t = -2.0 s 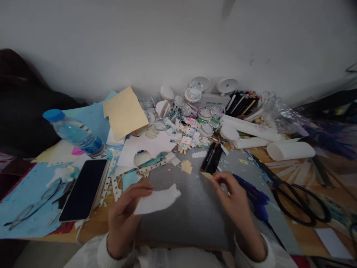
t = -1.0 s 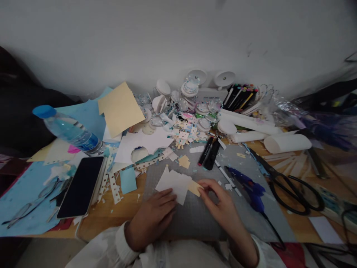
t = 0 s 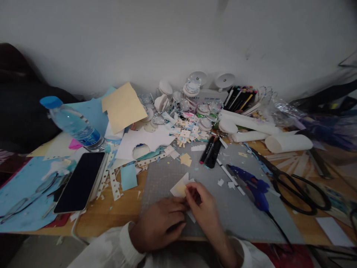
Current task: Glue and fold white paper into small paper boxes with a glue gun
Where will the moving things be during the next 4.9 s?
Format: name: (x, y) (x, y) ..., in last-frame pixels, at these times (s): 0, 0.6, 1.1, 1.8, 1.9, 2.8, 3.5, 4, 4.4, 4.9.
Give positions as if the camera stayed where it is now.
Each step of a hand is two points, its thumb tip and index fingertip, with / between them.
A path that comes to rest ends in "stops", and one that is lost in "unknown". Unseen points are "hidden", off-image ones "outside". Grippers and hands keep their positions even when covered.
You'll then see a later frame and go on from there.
white paper piece with ragged edge: (183, 193) (184, 190) (184, 190) (184, 190) (184, 190) (188, 195) (182, 189) (183, 185) (184, 186) (183, 190)
small yellow paper piece: (182, 190) (182, 192) (183, 193) (184, 194) (185, 194) (219, 179) (187, 180) (183, 179) (186, 176) (187, 183)
left hand: (184, 224)/(187, 229) (185, 222)/(186, 225) (179, 209)/(183, 207) (180, 208)/(185, 201) (180, 207)/(185, 200) (185, 183)/(181, 194) (182, 174)/(180, 179) (183, 179)/(173, 177) (184, 178)/(177, 173) (184, 184)/(179, 174)
right hand: (188, 190)/(185, 190) (189, 193)/(183, 192) (191, 197)/(182, 193) (190, 196)/(181, 191) (191, 195)/(184, 192) (220, 174)/(220, 178) (186, 178)/(186, 178) (190, 176)/(190, 180) (190, 175)/(193, 181) (195, 170)/(192, 177)

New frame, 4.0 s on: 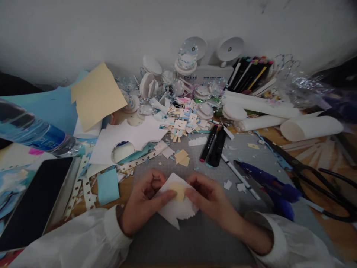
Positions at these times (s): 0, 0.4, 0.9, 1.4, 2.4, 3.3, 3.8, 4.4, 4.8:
white paper piece with ragged edge: (177, 201) (179, 202) (177, 207) (175, 204) (173, 191) (177, 194) stops
small yellow paper piece: (177, 191) (180, 187) (183, 195) (183, 193) (173, 179) (182, 189) (180, 190) (182, 197) (180, 193)
left hand: (176, 193)/(163, 188) (178, 191)/(169, 181) (178, 199)/(171, 182) (181, 201)/(173, 184) (167, 180)/(165, 182) (176, 194)/(175, 193) (175, 192)/(169, 186) (176, 192)/(170, 183) (175, 191)/(168, 182)
right hand: (186, 188)/(187, 191) (186, 186)/(191, 193) (193, 180)/(190, 188) (184, 188)/(190, 193) (204, 173)/(207, 189) (182, 192)/(184, 196) (180, 195)/(178, 193) (182, 194)/(186, 194) (183, 189)/(186, 189)

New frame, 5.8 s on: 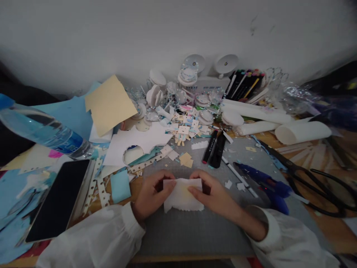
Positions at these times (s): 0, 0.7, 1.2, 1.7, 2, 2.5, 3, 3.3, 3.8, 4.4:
right hand: (189, 187)/(190, 183) (187, 187)/(186, 183) (180, 183)/(182, 186) stops

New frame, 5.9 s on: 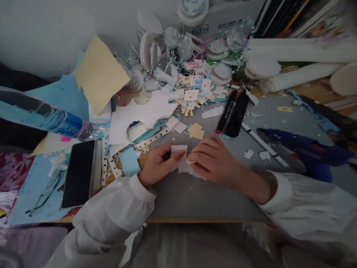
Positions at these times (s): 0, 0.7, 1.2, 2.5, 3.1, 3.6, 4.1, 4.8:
white paper piece with ragged edge: (191, 166) (195, 160) (190, 164) (200, 172) (190, 161) (185, 165) (183, 159) (182, 162)
small yellow paper piece: hidden hidden hidden (200, 170) (191, 161) (183, 165) (182, 163) (183, 166)
narrow white paper strip: (178, 155) (178, 154) (176, 154) (144, 147) stops
left hand: (185, 151)/(181, 158) (186, 155)/(190, 154) (185, 149)/(183, 156) (144, 150)/(135, 134) (185, 165)/(183, 165) (179, 165)/(182, 169) (179, 164)/(184, 158) (184, 169)/(186, 160)
right hand: (190, 158)/(190, 162) (188, 158)/(193, 159) (190, 162)/(188, 165) (190, 163)/(197, 163) (196, 157)/(194, 158) (188, 161)/(196, 166) (188, 167)/(186, 164) (189, 163)/(193, 168)

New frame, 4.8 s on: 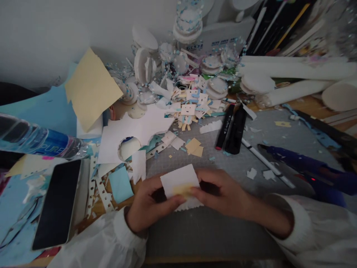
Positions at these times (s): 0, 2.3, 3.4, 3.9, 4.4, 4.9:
white paper piece with ragged edge: (182, 187) (185, 195) (183, 187) (180, 196) (183, 188) (185, 185)
small yellow paper piece: (183, 193) (187, 194) (186, 187) (183, 194) (182, 189) (183, 185)
left hand: (185, 197)/(187, 186) (169, 176)/(176, 175) (206, 240)/(208, 218) (193, 235)/(193, 233) (178, 219)/(184, 200) (180, 213)/(185, 195)

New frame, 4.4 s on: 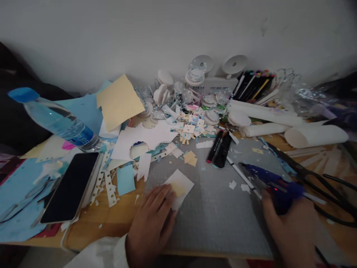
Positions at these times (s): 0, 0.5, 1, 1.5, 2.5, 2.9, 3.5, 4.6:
white paper piece with ragged edge: (178, 188) (180, 186) (182, 188) (184, 195) (185, 192) stops
small yellow paper piece: (177, 189) (178, 186) (180, 189) (184, 198) (182, 189) stops
blue hot glue gun: (278, 187) (274, 186) (281, 188) (298, 197) (238, 192) (238, 191) (237, 190) (228, 189)
left hand: (172, 212)/(178, 197) (174, 207)/(179, 194) (174, 206)/(180, 197) (180, 216)/(188, 201) (179, 193)/(184, 186) (178, 193)/(184, 189) (176, 196)/(184, 191) (176, 202)/(184, 192)
right hand: (261, 192)/(278, 201) (262, 190)/(271, 194) (261, 190)/(281, 190) (271, 198)/(288, 193) (223, 198)/(235, 199) (225, 198)/(235, 201) (222, 199)/(234, 200) (223, 196)/(229, 194)

